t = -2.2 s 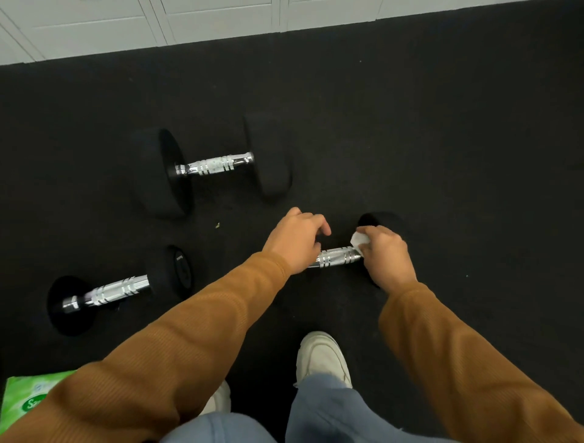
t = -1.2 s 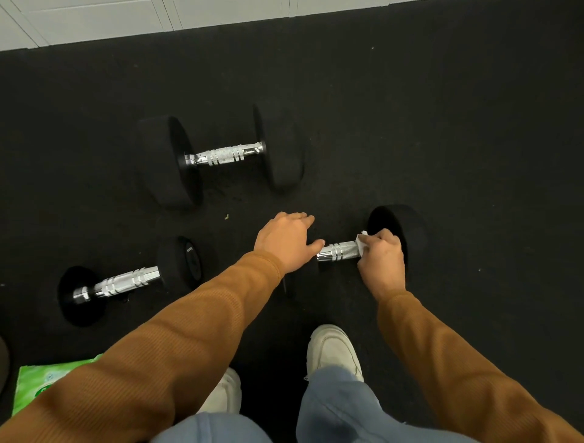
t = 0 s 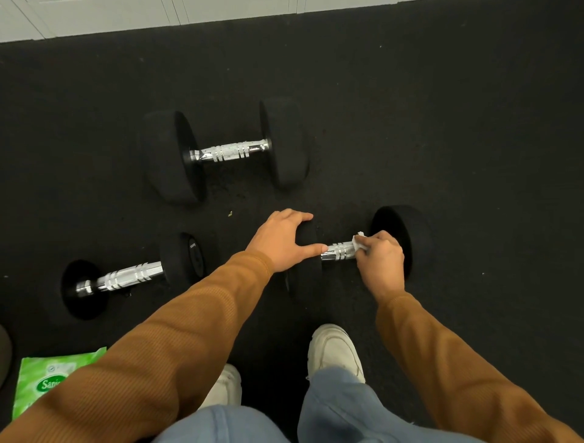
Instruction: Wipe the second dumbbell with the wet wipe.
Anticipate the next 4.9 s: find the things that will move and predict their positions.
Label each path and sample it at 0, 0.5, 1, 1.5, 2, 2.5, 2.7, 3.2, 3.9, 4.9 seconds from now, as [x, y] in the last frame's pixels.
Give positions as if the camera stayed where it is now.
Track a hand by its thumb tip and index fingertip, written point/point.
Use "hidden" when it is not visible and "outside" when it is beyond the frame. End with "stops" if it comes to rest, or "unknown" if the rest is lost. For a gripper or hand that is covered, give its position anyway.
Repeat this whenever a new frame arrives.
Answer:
white wet wipe: [359, 242] [340, 246] [333, 245] [332, 245] [331, 244] [330, 243] [330, 243] [322, 240] [340, 248] [371, 238]
right hand: [359, 245]/[360, 231] [340, 247]/[338, 232] [330, 248]/[328, 234] [329, 246]/[326, 235] [322, 244]/[317, 234] [324, 242]/[319, 233] [327, 243]/[321, 233] [323, 246]/[318, 242] [341, 254]/[337, 242] [374, 250]/[374, 230]

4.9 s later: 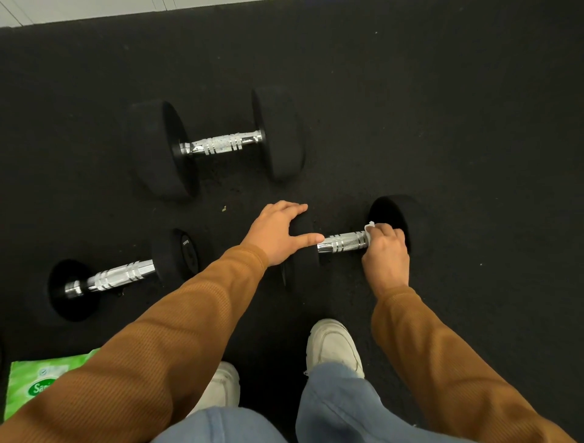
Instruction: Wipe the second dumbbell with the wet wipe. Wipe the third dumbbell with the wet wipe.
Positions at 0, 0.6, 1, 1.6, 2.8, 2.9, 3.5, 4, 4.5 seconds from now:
white wet wipe: [369, 231] [344, 232] [321, 236] [324, 236] [256, 168] [238, 160] [198, 128] [193, 133] [194, 141]
left hand: [323, 234]/[307, 198] [323, 235]/[307, 200] [322, 235]/[307, 199] [319, 231]/[306, 197] [182, 193]/[180, 166] [174, 183]/[170, 157] [167, 137]/[156, 104] [160, 127]/[151, 103] [161, 130]/[153, 109]
right hand: [372, 244]/[372, 223] [351, 237]/[344, 223] [327, 241]/[317, 230] [327, 238]/[321, 227] [258, 171]/[250, 155] [241, 163]/[232, 145] [202, 133]/[193, 117] [193, 136]/[189, 121] [194, 141]/[193, 135]

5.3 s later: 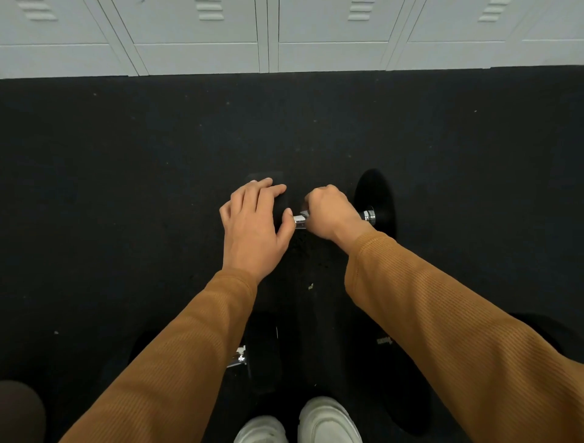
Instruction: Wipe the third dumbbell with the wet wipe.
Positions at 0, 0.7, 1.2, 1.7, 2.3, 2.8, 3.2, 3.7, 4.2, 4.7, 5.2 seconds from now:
white wet wipe: [305, 215] [305, 215] [302, 219] [302, 224] [300, 216] [298, 216] [297, 216] [306, 219] [312, 219] [305, 204] [312, 232]
left hand: [286, 211]/[279, 187] [285, 212]/[278, 189] [286, 212]/[278, 188] [286, 211]/[278, 187] [286, 212]/[278, 189] [286, 213]/[277, 190] [287, 213]/[278, 190] [288, 214]/[278, 186] [290, 208]/[282, 182] [311, 208]/[301, 180] [309, 224]/[307, 219]
right hand: [304, 217]/[306, 205] [310, 218]/[302, 204] [302, 219]/[299, 213] [301, 226]/[299, 220] [304, 216]/[303, 213] [300, 213]/[298, 204] [299, 215]/[297, 206] [310, 212]/[302, 206] [313, 210]/[307, 201] [300, 199]/[311, 173] [342, 201]/[334, 173]

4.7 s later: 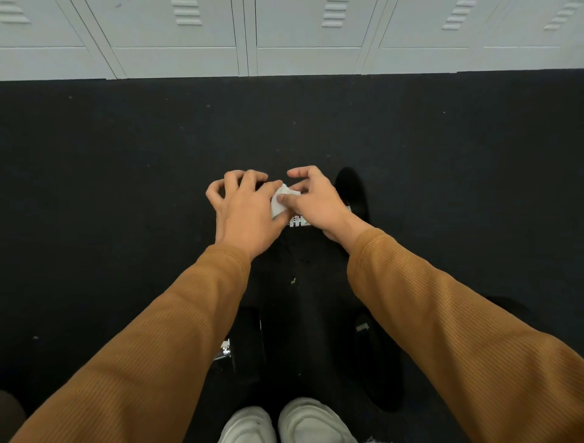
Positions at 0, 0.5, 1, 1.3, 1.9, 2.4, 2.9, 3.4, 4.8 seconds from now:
white wet wipe: [283, 199] [291, 226] [295, 225] hidden hidden hidden hidden hidden [309, 215]
left hand: [288, 203]/[278, 177] [288, 219]/[286, 214] [282, 211]/[287, 212] [291, 211]/[293, 209] [291, 213]/[293, 205] [288, 208]/[289, 201] [290, 210]/[290, 206] [288, 211]/[295, 205] [302, 209]/[309, 198]
right hand: [279, 195]/[289, 170] [318, 195]/[310, 170] [355, 191]/[355, 161] [355, 193]/[356, 162] [355, 194]/[356, 164] stops

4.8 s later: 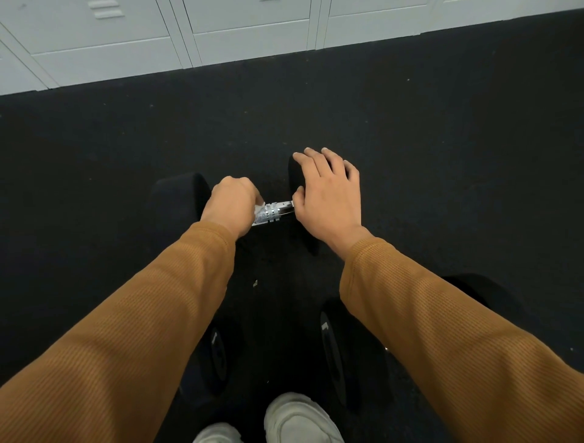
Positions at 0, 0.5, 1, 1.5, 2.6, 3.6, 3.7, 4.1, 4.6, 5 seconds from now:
white wet wipe: [258, 213] [257, 213] [269, 214] [258, 218] [266, 213] [271, 210] [265, 211] [269, 213] [273, 211] [277, 211]
left hand: [248, 207]/[257, 194] [247, 213]/[254, 198] [261, 221]/[262, 204] [252, 226]/[248, 209] [260, 208]/[263, 195] [263, 201]/[270, 193] [258, 201]/[265, 194] [259, 211]/[266, 194] [269, 219]/[274, 205] [274, 219]/[281, 205]

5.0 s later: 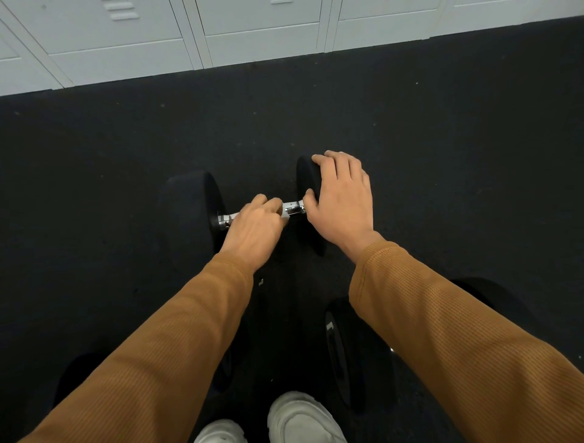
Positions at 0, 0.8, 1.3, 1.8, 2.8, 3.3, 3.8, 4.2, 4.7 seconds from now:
white wet wipe: [285, 211] [276, 208] [281, 211] [289, 208] [297, 208] stops
left hand: [281, 218]/[288, 204] [276, 212]/[277, 200] [277, 199]/[278, 191] [290, 198]/[292, 191] [294, 203]/[298, 191] [292, 212]/[292, 205] [287, 220]/[292, 207] [291, 212]/[294, 194] [296, 195]/[293, 195]
right hand: [310, 188]/[318, 156] [318, 169]/[316, 156] [318, 172]/[323, 155] [319, 172]/[331, 156] [320, 173]/[332, 157] [320, 173]/[331, 157] [320, 173]/[332, 157] [320, 173]/[331, 155] [318, 174]/[339, 156]

